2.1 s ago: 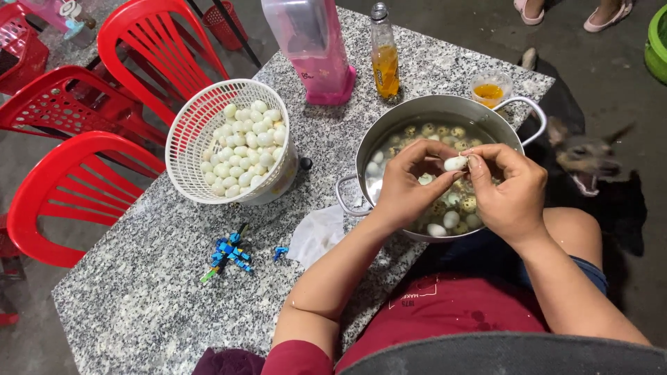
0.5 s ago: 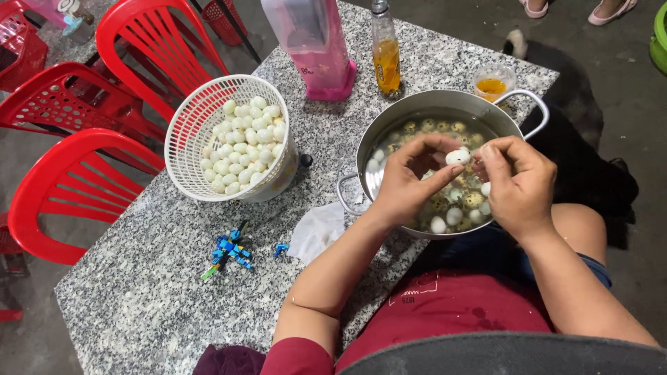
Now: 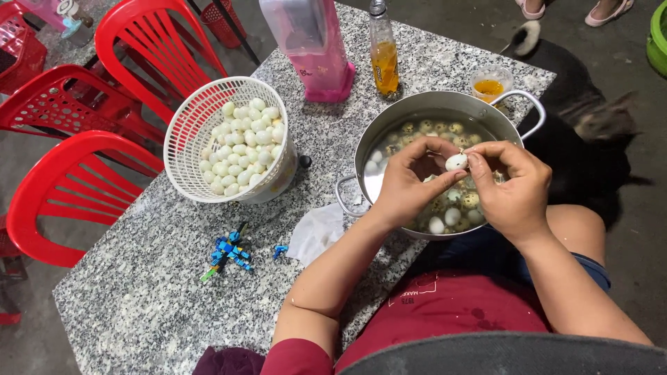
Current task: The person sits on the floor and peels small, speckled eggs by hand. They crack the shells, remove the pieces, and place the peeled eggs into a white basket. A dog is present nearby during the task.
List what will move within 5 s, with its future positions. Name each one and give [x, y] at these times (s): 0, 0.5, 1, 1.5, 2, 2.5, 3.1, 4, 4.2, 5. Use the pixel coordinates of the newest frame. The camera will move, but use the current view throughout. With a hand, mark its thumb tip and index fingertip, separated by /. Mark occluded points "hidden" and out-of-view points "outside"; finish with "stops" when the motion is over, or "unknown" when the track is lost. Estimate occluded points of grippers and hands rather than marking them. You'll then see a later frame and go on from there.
eggshell pieces: hidden [471, 158] [475, 160] [467, 157] [459, 154] [451, 151] [455, 154] hidden hidden hidden
left hand: [464, 176]/[455, 156] [457, 170]/[458, 147] [450, 160]/[462, 146] [433, 152]/[440, 147] [442, 154]/[448, 148] [444, 154]/[447, 143] [449, 156]/[444, 144] [451, 155]/[449, 150] [455, 159]/[451, 154] [456, 168]/[455, 146]
right hand: [473, 154]/[472, 153] [485, 146]/[482, 153] [491, 146]/[486, 151] [460, 174]/[451, 165] [478, 169]/[476, 169] [457, 160]/[446, 134] [444, 169]/[449, 145] [426, 215]/[432, 211] [419, 226]/[420, 224] [468, 156]/[463, 152]

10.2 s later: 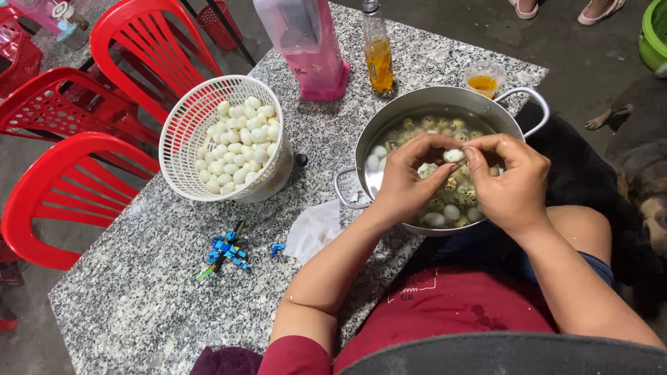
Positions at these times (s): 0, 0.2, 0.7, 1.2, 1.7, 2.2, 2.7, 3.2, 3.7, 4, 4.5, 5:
left hand: [455, 165]/[458, 147] [452, 164]/[462, 142] [459, 165]/[460, 140] [455, 163]/[460, 138] [451, 162]/[460, 131] [453, 164]/[458, 133] [453, 160]/[459, 133] [450, 161]/[454, 133] [449, 161]/[455, 136] [452, 164]/[457, 137] [452, 164]/[462, 138] [458, 164]/[454, 145]
right hand: [469, 149]/[467, 149] [477, 143]/[473, 144] [468, 149]/[466, 149] [462, 150]/[464, 150] [458, 151]/[465, 144] [453, 149]/[461, 145] [470, 139]/[469, 141] [454, 149]/[456, 145] [468, 141]/[464, 141] [455, 151]/[462, 142] [480, 140]/[475, 143] [470, 144]/[466, 142]

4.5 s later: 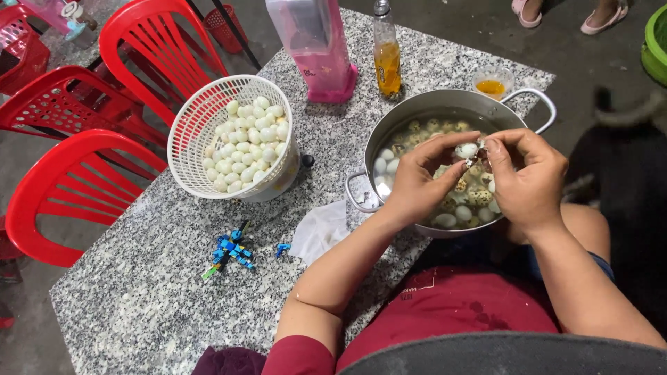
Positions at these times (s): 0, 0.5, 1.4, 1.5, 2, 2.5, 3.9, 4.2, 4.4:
left hand: [465, 163]/[477, 137] [472, 163]/[468, 144] [468, 161]/[467, 139] [469, 161]/[468, 141] [468, 161]/[463, 146] [471, 162]/[469, 143] [474, 165]/[475, 146] stops
right hand: [493, 140]/[488, 143] [483, 144]/[479, 142] [484, 150]/[476, 147] [482, 150]/[474, 145] [481, 149]/[477, 146] [486, 147]/[481, 147] stops

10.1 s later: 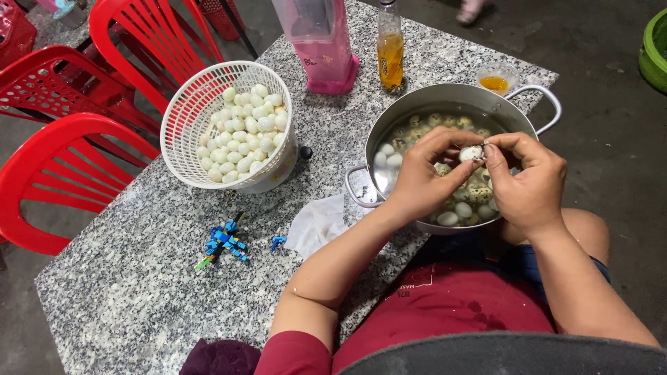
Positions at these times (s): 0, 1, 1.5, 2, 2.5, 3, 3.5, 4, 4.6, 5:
quail egg: [471, 154] [452, 143] [443, 138] [450, 146] [455, 148] [458, 150] stops
left hand: [472, 162]/[480, 143] [414, 172]/[419, 169] [447, 149]/[452, 126] [460, 152]/[454, 136] [463, 157]/[459, 137] [466, 160]/[462, 139] [467, 163]/[474, 134] [465, 161]/[464, 138] [468, 161]/[471, 132] [466, 162]/[464, 141]
right hand: [490, 145]/[486, 146] [445, 198]/[455, 178] [460, 145]/[456, 137] [465, 145]/[461, 136] [465, 148]/[467, 141] [477, 147]/[475, 145] [492, 136]/[490, 137] [476, 143]/[475, 142] [490, 135]/[489, 134] [477, 141]/[480, 143]

